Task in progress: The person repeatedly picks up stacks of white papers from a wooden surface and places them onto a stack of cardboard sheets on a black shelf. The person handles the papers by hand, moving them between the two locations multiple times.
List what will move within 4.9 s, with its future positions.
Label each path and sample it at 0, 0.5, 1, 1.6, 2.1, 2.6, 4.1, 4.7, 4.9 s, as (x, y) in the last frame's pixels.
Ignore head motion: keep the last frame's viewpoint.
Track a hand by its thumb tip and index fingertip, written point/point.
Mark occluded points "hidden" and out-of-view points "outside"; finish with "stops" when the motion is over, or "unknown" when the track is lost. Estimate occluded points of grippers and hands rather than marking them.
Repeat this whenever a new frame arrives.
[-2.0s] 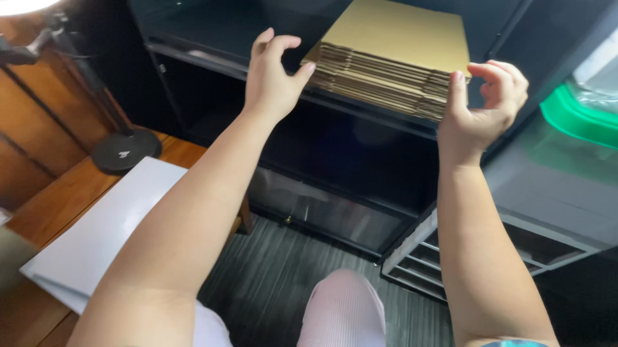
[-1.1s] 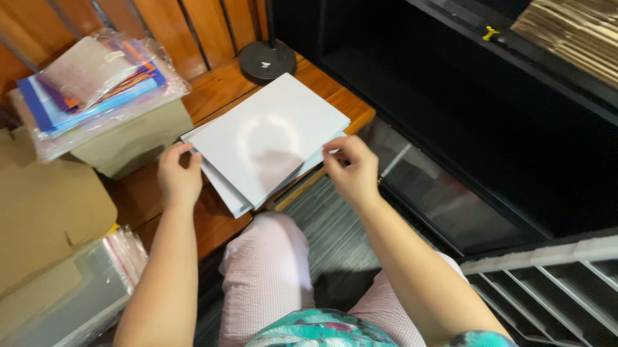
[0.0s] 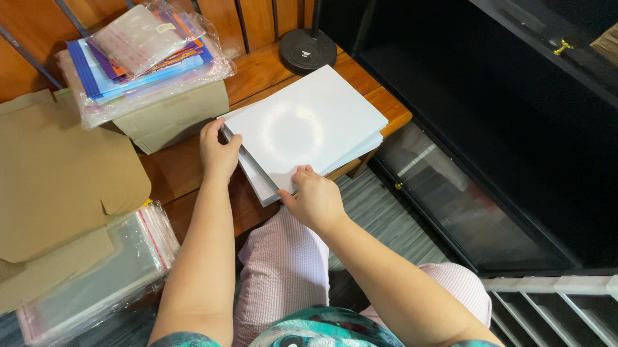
glossy white paper sheet: (304, 127) (305, 128) (304, 127) (305, 115) (308, 119) (319, 119) (338, 119) (355, 107) (381, 81)
left hand: (238, 136)/(222, 120) (236, 135)/(223, 120) (236, 134)/(223, 120) (233, 137)/(227, 137) (245, 120)/(221, 112) (264, 147)/(246, 141) (295, 153)/(279, 135) (301, 144)/(288, 110) (316, 126)/(304, 89)
right hand: (282, 194)/(295, 184) (295, 195)/(297, 181) (293, 192)/(298, 179) (297, 157)/(294, 162) (301, 171)/(306, 162) (342, 171)/(342, 164) (373, 164)/(373, 155) (391, 152)/(394, 137) (422, 134)/(425, 115)

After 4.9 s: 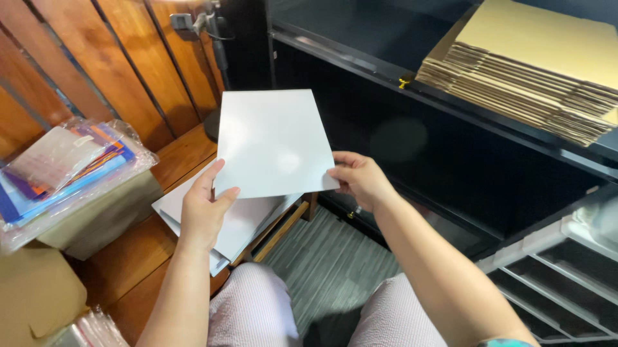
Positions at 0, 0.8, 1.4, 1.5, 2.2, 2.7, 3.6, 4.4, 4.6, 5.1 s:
glossy white paper sheet: (273, 142) (549, 2) outside outside (613, 25) (604, 28) (606, 28) (503, 56) (503, 56) hidden
left hand: (235, 189)/(217, 162) (436, 57)/(418, 9) (510, 48)/(497, 1) (510, 48)/(496, 4) (501, 55)/(484, 18) (499, 55)/(480, 25) (476, 65)/(481, 40) (228, 212)/(221, 205) (204, 228)/(197, 221) (194, 226)/(184, 221)
right hand: (327, 171)/(326, 155) (569, 59)/(577, 37) outside outside (607, 73)/(615, 62) (605, 74)/outside (582, 81)/(594, 84) (337, 175)/(337, 170) (297, 203)/(296, 196) (257, 235)/(259, 218)

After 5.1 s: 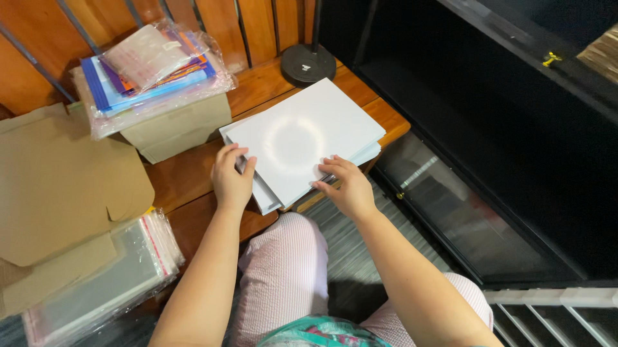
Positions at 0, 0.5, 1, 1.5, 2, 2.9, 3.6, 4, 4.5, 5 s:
glossy white paper sheet: (304, 138) (305, 137) (305, 137) (306, 136) (305, 136) (320, 138) stops
left hand: (253, 159)/(246, 151) (248, 143)/(230, 127) (248, 141)/(233, 125) (249, 142)/(233, 123) (247, 141)/(224, 128) (258, 148)/(247, 151) (275, 175)/(264, 176) (278, 164)/(263, 150) (284, 170)/(269, 150) (294, 189)/(271, 151)
right hand: (314, 186)/(319, 170) (310, 189)/(320, 169) (309, 189)/(320, 170) (310, 188)/(321, 169) (312, 187)/(321, 170) (344, 187)/(358, 173) (361, 175)/(366, 159) (363, 173)/(366, 163) (360, 175)/(361, 163) (360, 173)/(362, 157)

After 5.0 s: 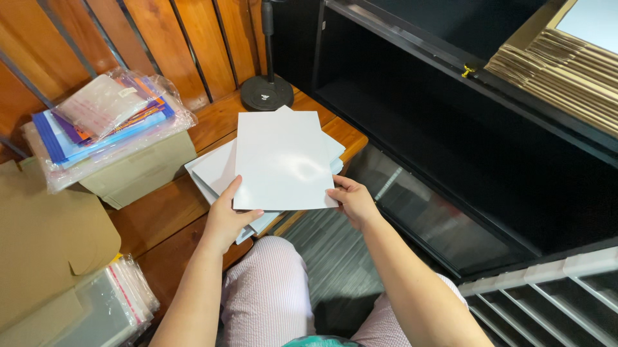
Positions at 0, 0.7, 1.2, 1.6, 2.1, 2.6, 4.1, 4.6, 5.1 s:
glossy white paper sheet: (283, 159) (351, 81) outside outside outside outside outside stops
left hand: (263, 215)/(237, 181) (311, 146)/(278, 102) (487, 54)/(481, 0) (613, 27)/outside (614, 35)/outside (594, 46)/(575, 4) (413, 211)/(410, 190) (361, 222)/(359, 206) (314, 206)/(310, 191)
right hand: (325, 191)/(326, 176) (406, 129)/(411, 109) outside outside outside outside unknown

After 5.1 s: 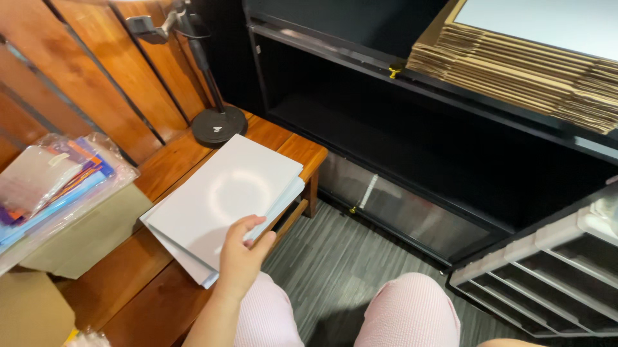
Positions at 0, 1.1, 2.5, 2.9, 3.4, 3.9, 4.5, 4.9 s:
left hand: (270, 234)/(264, 219) (163, 229)/(147, 214) (160, 223)/(151, 213) (160, 223)/(150, 215) (156, 219)/(149, 214) (167, 206)/(158, 200) (176, 226)/(166, 229) (192, 228)/(181, 225)

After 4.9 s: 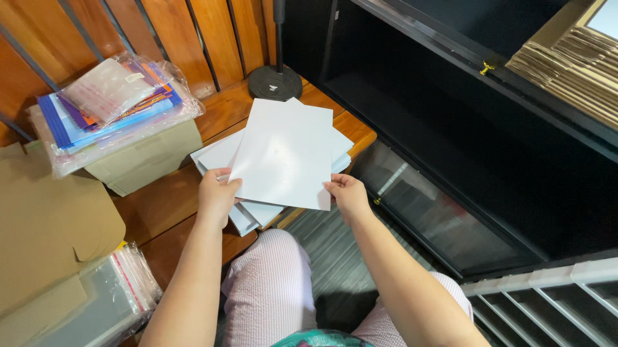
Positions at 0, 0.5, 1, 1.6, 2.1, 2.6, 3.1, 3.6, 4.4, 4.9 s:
glossy white paper sheet: (285, 153) (286, 153) (287, 152) (287, 152) (296, 141) (402, 62) outside outside outside outside
left hand: (241, 179)/(229, 173) (248, 181)/(235, 166) (246, 182)/(233, 167) (258, 190)/(234, 168) (266, 195)/(244, 159) (341, 132)/(319, 79) (536, 49)/(521, 2) outside (617, 39)/(605, 7) outside/(601, 16)
right hand: (326, 184)/(329, 177) (324, 184)/(330, 174) (323, 188)/(334, 176) (327, 188)/(330, 176) (339, 175)/(343, 157) (460, 123)/(467, 96) outside outside outside outside

